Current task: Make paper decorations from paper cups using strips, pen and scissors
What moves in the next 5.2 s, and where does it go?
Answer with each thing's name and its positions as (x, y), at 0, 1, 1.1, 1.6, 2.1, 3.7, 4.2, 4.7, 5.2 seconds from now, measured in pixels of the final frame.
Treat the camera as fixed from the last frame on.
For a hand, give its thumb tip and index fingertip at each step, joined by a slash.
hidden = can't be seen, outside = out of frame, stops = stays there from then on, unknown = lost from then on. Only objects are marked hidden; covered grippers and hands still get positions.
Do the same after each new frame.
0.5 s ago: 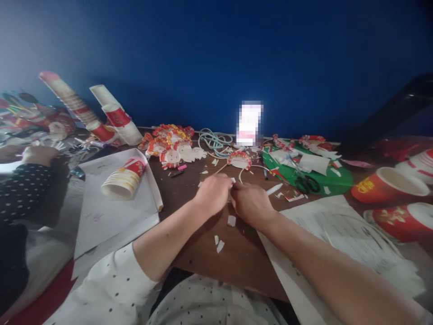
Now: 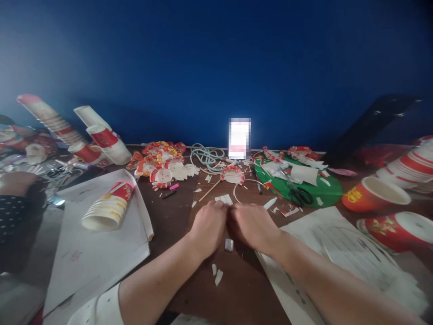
black and clear pen: hidden hidden hidden (283, 160) (269, 160) hidden (246, 215) stops
thin curved paper cup rim strip: (236, 187) (236, 187) (247, 184) (261, 174) (253, 188) hidden hidden hidden hidden
left hand: (222, 217)/(228, 214) (226, 226)/(226, 223) (226, 224)/(226, 223) (225, 223)/(226, 223) (225, 223)/(226, 223) (227, 222)/(227, 222) (229, 223)/(228, 219) (224, 219)/(225, 216) (223, 219)/(223, 218)
right hand: (232, 218)/(232, 221) (263, 174)/(268, 164) (271, 170)/(277, 162) (273, 168)/(279, 169) (266, 163)/(264, 156) unknown

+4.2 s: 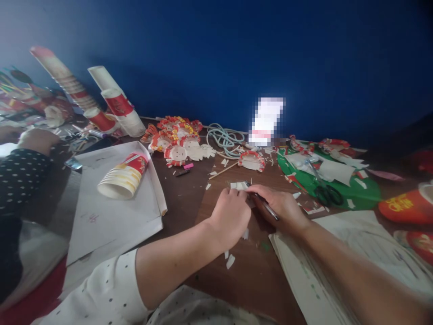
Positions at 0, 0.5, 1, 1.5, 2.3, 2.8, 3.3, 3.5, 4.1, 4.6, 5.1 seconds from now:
black and clear pen: (265, 206) (267, 201) (264, 204) (264, 204) (260, 206) (255, 206) (255, 205) (255, 206) (255, 205) (269, 199) (257, 211)
left hand: (244, 210)/(242, 207) (240, 206)/(240, 203) (239, 206)/(237, 204) (231, 187)/(227, 186) (234, 182)/(231, 187) (233, 182)/(231, 187) (234, 183)/(231, 186) (233, 183)/(230, 186) (235, 192)/(238, 197) (235, 197)/(237, 201) (236, 195)/(240, 199)
right hand: (255, 197)/(246, 192) (254, 198)/(248, 192) (253, 202)/(247, 194) (253, 202)/(247, 193) (252, 200)/(246, 195) (249, 201)/(245, 194) (248, 201)/(244, 194) (249, 201)/(243, 194) (250, 201)/(243, 194) (261, 191)/(254, 186) (250, 202)/(248, 198)

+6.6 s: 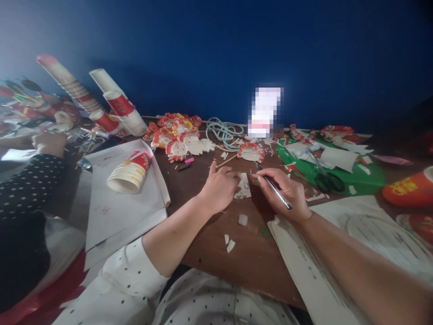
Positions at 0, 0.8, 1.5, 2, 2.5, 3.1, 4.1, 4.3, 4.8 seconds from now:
black and clear pen: (274, 188) (277, 175) (284, 171) (285, 171) (284, 173) (276, 174) (267, 170) stops
left hand: (239, 186)/(242, 181) (247, 175)/(253, 165) (239, 189)/(244, 187) (242, 191)/(244, 188) (239, 191)/(242, 187) (241, 190)/(242, 186) stops
right hand: (260, 179)/(257, 174) (267, 172)/(263, 171) (265, 168)/(260, 168) (264, 168)/(259, 170) (261, 173)/(257, 173) (257, 173)/(252, 169) (250, 172)/(247, 172) stops

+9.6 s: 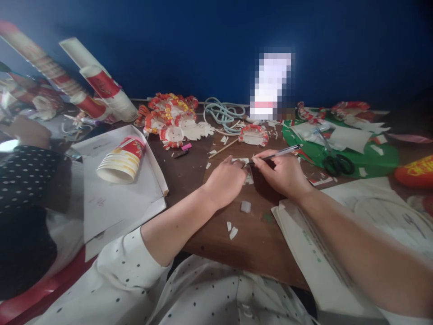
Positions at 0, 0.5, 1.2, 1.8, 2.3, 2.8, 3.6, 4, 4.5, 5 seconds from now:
black and clear pen: (277, 153) (277, 154) (278, 161) (279, 168) (278, 168) (279, 171) (281, 168) stops
right hand: (255, 159)/(252, 161) (256, 159)/(253, 161) (257, 163)/(253, 164) (258, 168)/(253, 167) (258, 170)/(254, 169) (258, 172)/(255, 173) (260, 169)/(256, 170) (258, 171)/(255, 171) (259, 171)/(256, 173) (259, 170)/(257, 174)

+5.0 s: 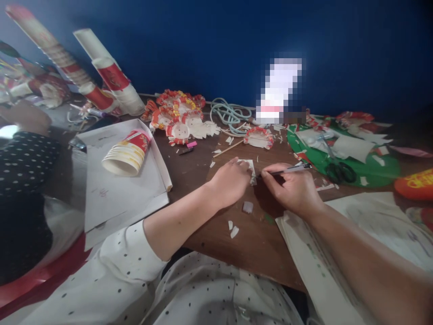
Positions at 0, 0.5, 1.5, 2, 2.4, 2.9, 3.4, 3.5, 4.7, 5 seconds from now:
black and clear pen: (285, 171) (285, 171) (283, 170) (279, 170) (280, 171) (281, 172) (283, 171) (283, 171) (283, 178) (283, 181)
left hand: (245, 178)/(249, 176) (242, 176)/(249, 176) (236, 174)/(253, 155) (236, 173)/(253, 156) (236, 174)/(252, 156) (238, 174)/(252, 158) (243, 173)/(247, 172) (243, 173)/(247, 172) (245, 183)/(247, 181) (243, 185)/(244, 183)
right hand: (263, 172)/(260, 176) (262, 171)/(259, 172) (261, 170)/(257, 169) (259, 170)/(255, 168) (259, 172)/(255, 172) (260, 173)/(258, 176) stops

